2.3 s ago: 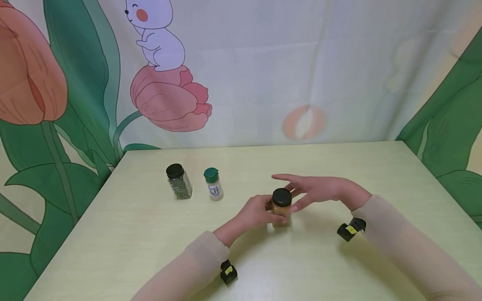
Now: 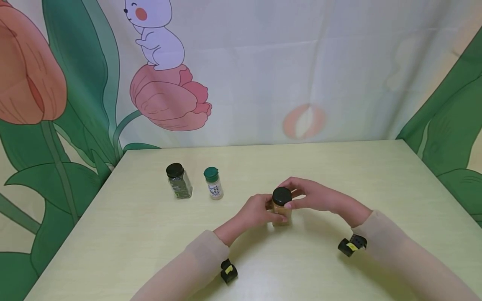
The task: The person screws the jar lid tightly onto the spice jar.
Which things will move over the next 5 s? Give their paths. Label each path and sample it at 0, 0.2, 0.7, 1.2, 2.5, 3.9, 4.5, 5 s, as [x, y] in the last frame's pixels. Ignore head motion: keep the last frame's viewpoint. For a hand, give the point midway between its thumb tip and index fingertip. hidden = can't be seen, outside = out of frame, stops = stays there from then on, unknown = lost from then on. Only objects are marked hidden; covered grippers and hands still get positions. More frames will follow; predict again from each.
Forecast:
jar of tan spice: [282, 212] [282, 211] [282, 212] [282, 212] [276, 202] [270, 192] [269, 189] [264, 185]
black jar lid: [282, 196] [281, 196] [282, 195] [282, 196] [276, 187] [270, 177] [268, 174] [264, 171]
left hand: [275, 205] [275, 205] [275, 205] [275, 203] [270, 195] [265, 186] [263, 183] [259, 180]
right hand: [271, 194] [271, 194] [271, 194] [277, 193] [292, 209] stops

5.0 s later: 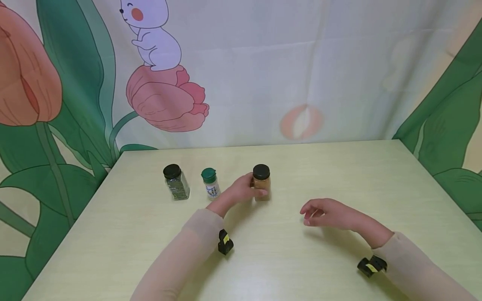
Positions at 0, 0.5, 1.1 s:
jar of tan spice: [262, 186] [258, 184] [252, 183]
black jar lid: [261, 171] [257, 169] [251, 168]

